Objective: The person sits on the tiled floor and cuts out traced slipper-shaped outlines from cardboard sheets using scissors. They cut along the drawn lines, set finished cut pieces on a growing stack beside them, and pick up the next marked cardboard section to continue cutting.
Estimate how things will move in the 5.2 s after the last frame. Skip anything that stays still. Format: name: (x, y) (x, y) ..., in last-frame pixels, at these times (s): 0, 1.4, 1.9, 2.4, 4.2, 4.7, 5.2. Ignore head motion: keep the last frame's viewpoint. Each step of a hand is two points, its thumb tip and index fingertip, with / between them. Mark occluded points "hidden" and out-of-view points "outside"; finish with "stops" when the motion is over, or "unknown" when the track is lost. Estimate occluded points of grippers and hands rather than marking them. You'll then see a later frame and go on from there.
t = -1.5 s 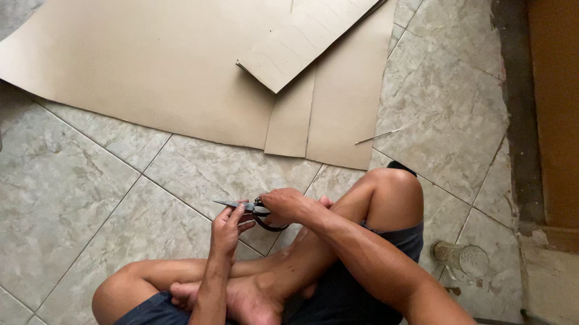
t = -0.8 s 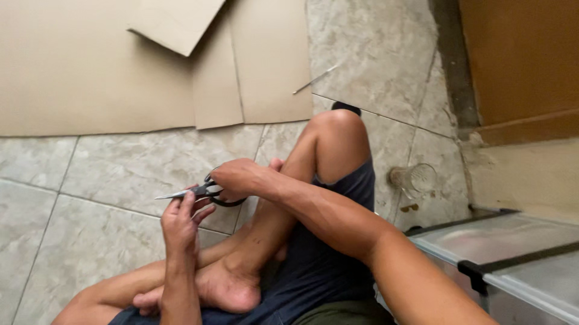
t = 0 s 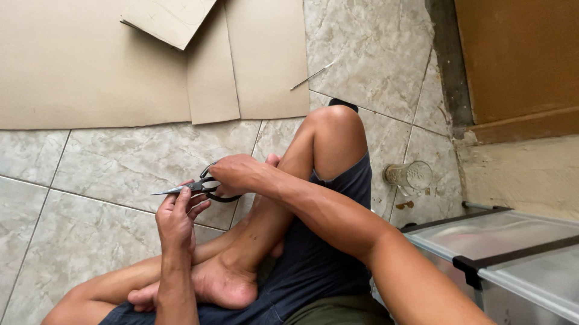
black-handled scissors: (197, 188) (218, 188) (218, 193) (222, 188) hidden hidden hidden
clear drinking glass: (409, 176) hidden (403, 124) (258, 94) hidden hidden hidden
left hand: (184, 190)/(191, 182) (195, 178)/(205, 176) (196, 179)/(208, 177) (196, 177)/(200, 182) unknown

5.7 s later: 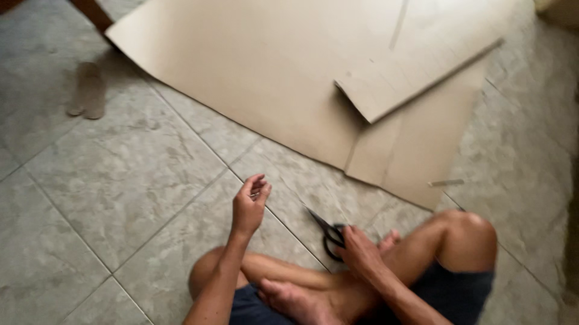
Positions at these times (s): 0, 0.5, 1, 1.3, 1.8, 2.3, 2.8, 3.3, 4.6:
black-handled scissors: (329, 233) (375, 210) (400, 174) (402, 176) (371, 227) (354, 287) (340, 320) (343, 303) (318, 307)
cardboard strip with traced slipper outlines: (416, 63) (416, 63) (416, 63) (415, 59) (366, 138) (328, 177) (309, 194) (314, 186) (305, 198)
left hand: (268, 188)/(263, 178) (338, 152)/(338, 149) (374, 103)/(359, 100) (382, 76)/(378, 86) (315, 195)/(314, 181) (261, 265)/(267, 249) (239, 281)/(243, 261) (245, 274)/(248, 260) (245, 305)/(238, 283)
right hand: (338, 249)/(344, 232) (365, 214)/(363, 213) (396, 172)/(384, 180) (401, 174)/(385, 180) (376, 220)/(357, 235) (356, 283)/(343, 300) (340, 320)/outside (339, 303)/(337, 323) (328, 312)/(301, 312)

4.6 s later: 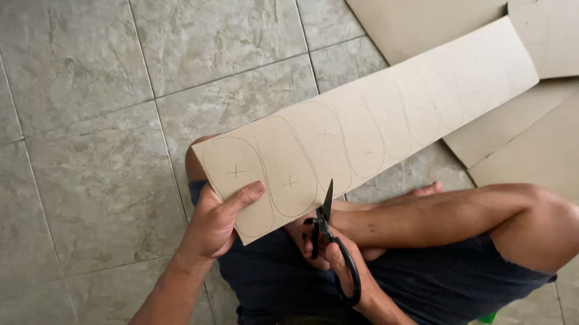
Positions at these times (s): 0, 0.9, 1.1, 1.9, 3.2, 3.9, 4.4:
black-handled scissors: (326, 237) (329, 258) (328, 257) (326, 258) (322, 249) (314, 239) (320, 235)
cardboard strip with traced slipper outlines: (371, 131) (367, 151) (367, 154) (368, 167) (372, 180) (395, 171) (397, 166)
cut cardboard piece with two outlines: hidden hidden hidden hidden hidden (255, 244) (235, 108)
left hand: (258, 186)/(261, 164) (253, 212)/(241, 160) (250, 216)/(251, 184) (247, 227)/(252, 208) (243, 230)/(251, 218) (243, 240)/(252, 224) (177, 108)/(185, 92)
right hand: (335, 246)/(304, 231) (320, 279)/(318, 268) (320, 274)/(316, 266) (316, 273)/(314, 263) (313, 257)/(305, 250) (305, 248)/(299, 246) (309, 246)/(309, 257)

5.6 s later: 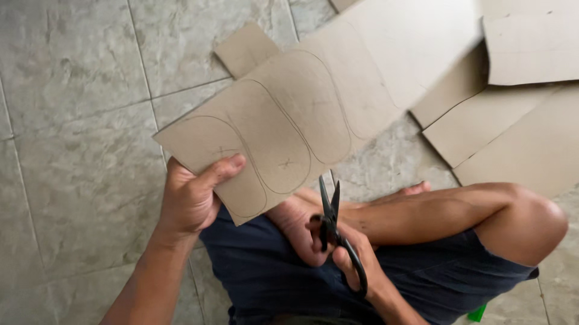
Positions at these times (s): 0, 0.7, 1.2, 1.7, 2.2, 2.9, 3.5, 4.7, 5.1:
black-handled scissors: (333, 227) (327, 238) (327, 240) (326, 244) (318, 247) (315, 247) (308, 238) (352, 228) (337, 227)
cardboard strip with traced slipper outlines: (326, 99) (345, 130) (347, 152) (356, 157) (337, 177) (331, 180) (366, 168) (353, 164) (314, 84)
cut cardboard piece with two outlines: hidden hidden hidden hidden hidden hidden (250, 234) (254, 70) (254, 70)
left hand: (238, 161)/(234, 135) (239, 189)/(226, 145) (244, 200)/(234, 149) (245, 201)/(238, 148) (239, 204)/(242, 167) (238, 211)/(239, 174) (239, 224)/(249, 190) (317, 184)/(325, 179) (256, 166)/(252, 137)
right hand: (338, 253)/(312, 225) (317, 262)/(315, 238) (316, 258)/(321, 250) (313, 265)/(316, 250) (307, 257)/(304, 245) (306, 260)/(310, 257) (297, 243)/(294, 247) (344, 239)/(332, 236) (341, 250)/(320, 221)

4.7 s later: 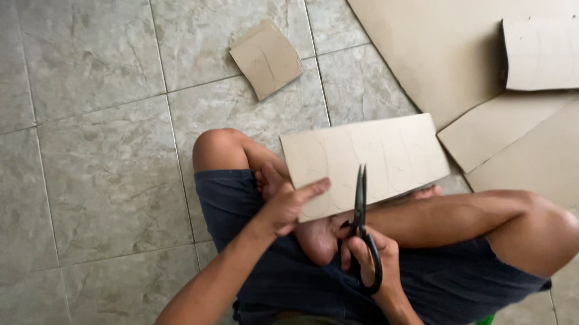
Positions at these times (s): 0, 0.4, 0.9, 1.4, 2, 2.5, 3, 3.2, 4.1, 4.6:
black-handled scissors: (360, 227) (346, 225) (347, 235) (346, 246) (346, 248) (345, 246) (348, 245) (347, 246) (343, 212) (370, 202)
cardboard strip with traced slipper outlines: (364, 164) (333, 82) (368, 125) (374, 140) (380, 159) (370, 173) (365, 179) (364, 180) (382, 145) (382, 145)
cut cardboard piece with two outlines: hidden hidden hidden hidden hidden hidden hidden hidden (289, 188) (283, 61)
left hand: (327, 182)/(334, 178) (269, 160)/(266, 132) (275, 195)/(274, 167) (268, 205)/(268, 167) (270, 217)/(261, 159) (264, 206)/(269, 174) (269, 211)/(278, 190) (272, 211)/(277, 195) (272, 183)/(277, 171) (315, 147)/(310, 148)
right hand: (351, 238)/(340, 235) (350, 247)/(328, 219) (337, 250)/(329, 222) (325, 268)/(335, 249) (332, 270)/(333, 245) (332, 254)/(332, 242) (330, 244)/(331, 238) (329, 247)/(336, 244) (333, 211)/(328, 217) (358, 204)/(351, 213)

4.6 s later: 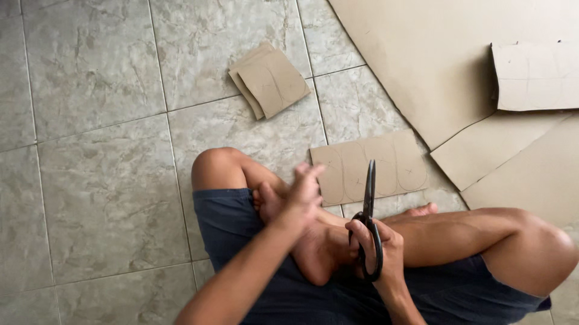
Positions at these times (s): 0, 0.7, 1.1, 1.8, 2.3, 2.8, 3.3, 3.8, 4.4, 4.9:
black-handled scissors: (367, 221) (357, 238) (359, 253) (360, 259) (361, 267) (361, 271) (358, 265) (361, 251) (377, 218) (380, 225)
cardboard strip with traced slipper outlines: (369, 167) (343, 131) (338, 157) (343, 180) (344, 186) (341, 212) (343, 210) (395, 190) (349, 161) (363, 142)
cut cardboard piece with two outlines: hidden hidden hidden hidden hidden hidden hidden (301, 236) (271, 95) (270, 91)
left hand: (312, 165)/(307, 164) (292, 166)/(288, 138) (281, 193)/(279, 163) (283, 210)/(264, 160) (277, 213)/(276, 173) (277, 214)/(266, 169) (279, 221)/(286, 188) (291, 221)/(297, 209) (198, 103)/(208, 98) (348, 149)/(346, 147)
right hand: (355, 223)/(348, 232) (361, 259)/(336, 226) (347, 268)/(336, 239) (346, 278)/(343, 250) (348, 291)/(344, 260) (350, 282)/(348, 267) (345, 264)/(347, 257) (349, 255)/(343, 246) (366, 216)/(359, 227) (370, 227)/(361, 237)

